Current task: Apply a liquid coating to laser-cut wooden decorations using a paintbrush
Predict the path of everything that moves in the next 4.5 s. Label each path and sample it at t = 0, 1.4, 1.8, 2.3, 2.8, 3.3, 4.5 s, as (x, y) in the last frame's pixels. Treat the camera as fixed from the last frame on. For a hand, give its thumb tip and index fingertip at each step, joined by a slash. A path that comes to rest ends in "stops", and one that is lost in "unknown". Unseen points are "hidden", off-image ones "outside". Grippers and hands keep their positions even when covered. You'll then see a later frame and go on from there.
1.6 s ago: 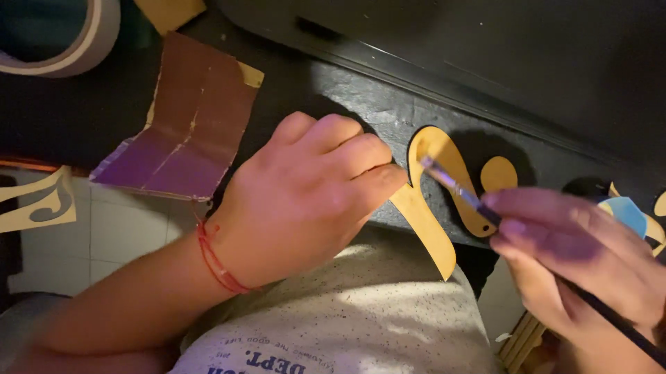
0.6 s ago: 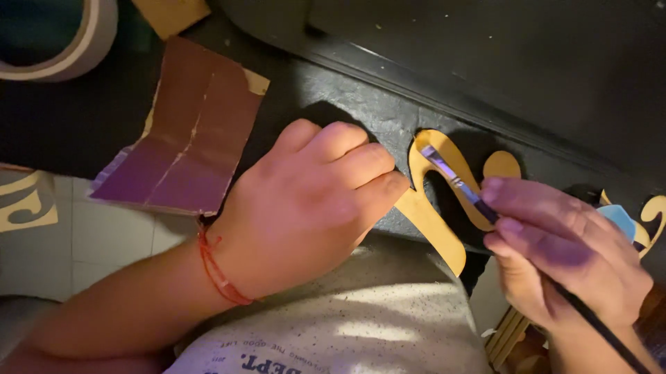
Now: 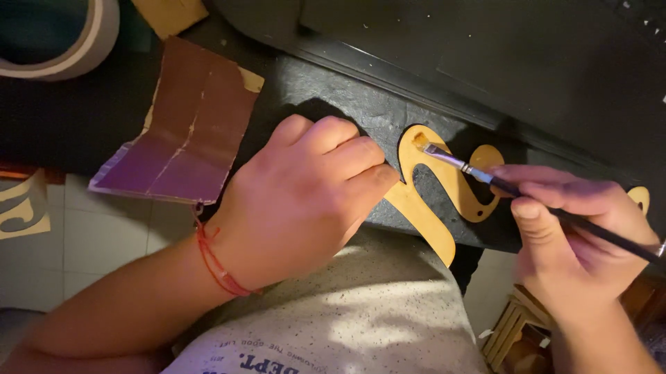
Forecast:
black-handled paintbrush: (531, 199) (509, 229) (529, 212) (562, 223) (551, 210) (563, 233) (593, 269)
wooden script letter n: (435, 175) (429, 179) (431, 177) (431, 183) (433, 183) (436, 185) (450, 181)
left hand: (359, 172)/(366, 191) (353, 171)/(351, 198) (348, 169)/(353, 195) (354, 172)/(354, 198) (357, 169)/(359, 199) (354, 168)/(356, 203) (384, 176)/(396, 184)
right hand: (516, 202)/(527, 197) (481, 223)/(501, 228) (490, 197)/(503, 213) (555, 214)/(561, 230) (540, 208)/(551, 211) (546, 233)/(537, 224) (580, 269)/(572, 261)

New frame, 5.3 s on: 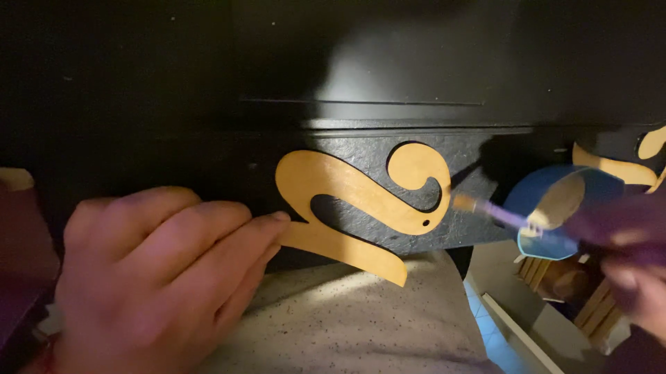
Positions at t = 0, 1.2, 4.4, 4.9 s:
black-handled paintbrush: (567, 241) hidden hidden outside
wooden script letter n: (354, 197) (360, 242) outside outside
left hand: (279, 226)/(275, 225) (256, 255)/(259, 232) outside outside

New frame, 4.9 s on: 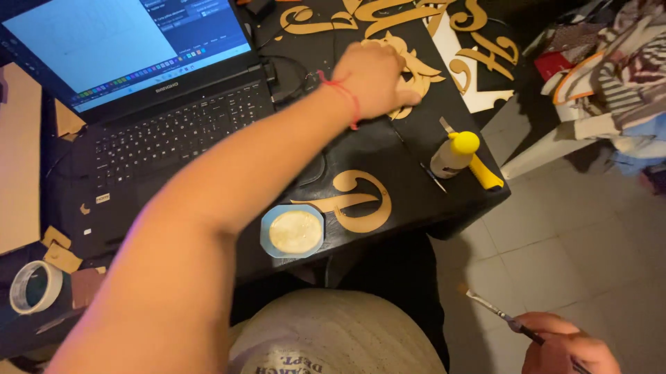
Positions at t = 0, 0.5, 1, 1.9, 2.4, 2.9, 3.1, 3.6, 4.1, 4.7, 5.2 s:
black-handled paintbrush: (522, 330) (536, 356) (506, 356) (341, 271) (355, 297) (324, 285) (330, 284) (338, 253) (366, 231) (295, 263) (248, 277)
wooden script letter G: (408, 75) (403, 73) (248, 193) (227, 240) (217, 248) (217, 248) (217, 248) (217, 248) (217, 248) (233, 244) (246, 254)
blue plastic cup: (292, 231) (292, 231) (292, 231) (292, 231) (300, 243) (296, 239) (295, 239) (295, 234) (293, 226) stops
left hand: (419, 97)/(390, 80) (397, 113)/(397, 82) (216, 277)/(212, 261) (203, 291)/(197, 247) (263, 262)/(258, 230) (267, 264)/(258, 225) (270, 265)/(257, 227) (274, 258)/(262, 225) (281, 275)/(252, 213) (201, 315)/(176, 301) (190, 332)/(160, 299)
right hand: (560, 352)/(553, 354) (563, 371)/outside (491, 356)/(509, 344) (331, 266)/(342, 260) (342, 288)/(353, 283) (311, 270)/(312, 267) (313, 267)/(314, 267) (332, 245)/(340, 250) (366, 224)/(369, 229) (294, 262)/(306, 268) (236, 274)/(255, 269)

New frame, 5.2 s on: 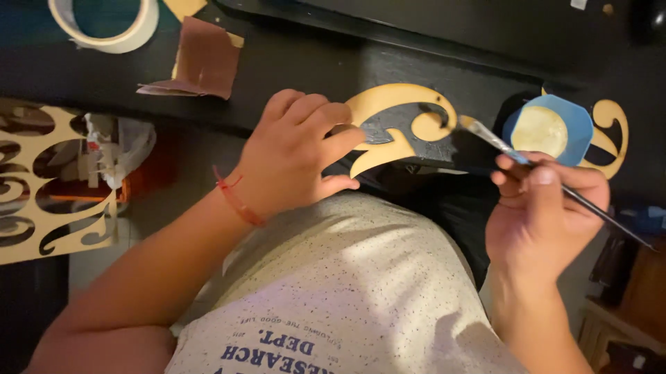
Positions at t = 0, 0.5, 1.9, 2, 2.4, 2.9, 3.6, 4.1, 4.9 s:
black-handled paintbrush: (546, 179) (485, 180) (499, 175) (487, 176) (516, 167) (426, 167) (518, 180) (490, 173) (479, 184)
left hand: (353, 191)/(357, 138) (345, 179)/(345, 132) (364, 117)/(366, 92) (364, 118)/(367, 92) (372, 120)/(371, 86) (347, 144)/(340, 123) (365, 155)/(357, 114) (374, 161)/(360, 119) (379, 151)/(362, 119)
right hand: (542, 168)/(549, 172) (467, 159)/(477, 168) (475, 156)/(488, 164) (466, 157)/(478, 166) (500, 151)/(510, 162) (400, 136)/(407, 151) (512, 171)/(511, 177) (470, 164)/(484, 169) (468, 177)/(473, 172)

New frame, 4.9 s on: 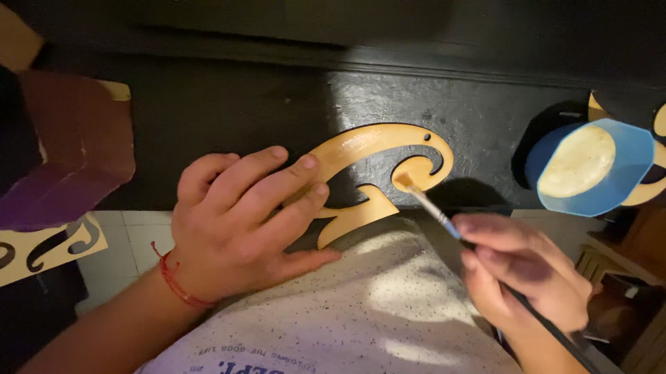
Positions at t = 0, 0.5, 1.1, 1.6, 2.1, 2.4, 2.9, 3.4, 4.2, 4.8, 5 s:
black-handled paintbrush: (484, 265) (495, 265) (496, 268) (514, 266) (573, 286) (541, 292) (542, 342) (497, 312) (612, 320) outside outside
wooden script letter G: (369, 171) (366, 169) (370, 168) (373, 169) (348, 180) (341, 194) (332, 231) (317, 230) (307, 311) outside outside
left hand: (342, 259)/(320, 192) (342, 256)/(319, 193) (344, 256)/(321, 191) (346, 256)/(321, 193) (306, 235)/(314, 196) (292, 287)/(273, 272) (316, 231)/(334, 243) (308, 229)/(325, 251) (311, 296)/(285, 328) outside outside
right hand: (469, 249)/(476, 248) (474, 242)/(475, 238) (473, 254)/(484, 254) (496, 249)/(501, 258) (569, 292)/(592, 291) (534, 302)/(550, 285) (504, 304)/(517, 313) (456, 282)/(469, 293) (596, 318)/(603, 305) outside outside

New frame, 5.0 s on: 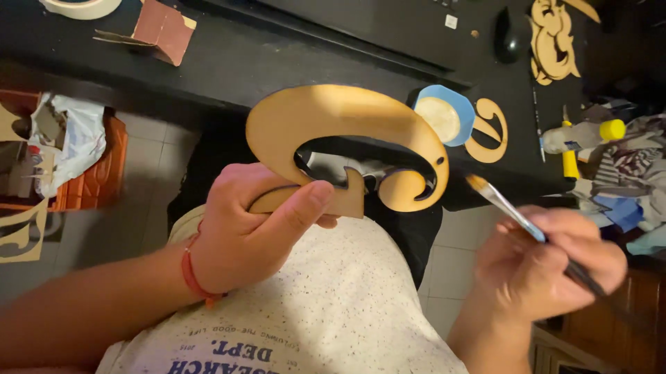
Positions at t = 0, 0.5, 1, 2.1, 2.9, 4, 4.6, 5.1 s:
black-handled paintbrush: (562, 260) (555, 278) (364, 93) (350, 135) stops
wooden script letter G: (346, 148) (327, 157) (306, 146) (239, 150) (319, 144) (327, 179) (318, 181) (324, 182)
yellow utility knife: (569, 154) (569, 154) (569, 154) (569, 154) (581, 161) (418, 213) (431, 225) (447, 233)
left hand: (325, 187)/(334, 213) (308, 199)/(322, 222) (270, 191)/(288, 229) (221, 192)/(218, 199) (303, 174)/(312, 198) (304, 199)/(317, 226) (301, 208)/(324, 228) (308, 210)/(319, 240)
right hand: (542, 253)/(562, 242) (538, 278)/(561, 268) (388, 148)/(402, 156) (597, 177)/(595, 169) (583, 170)/(578, 164) (444, 292)/(406, 218) (444, 296)/(430, 220) (429, 234)/(427, 223)

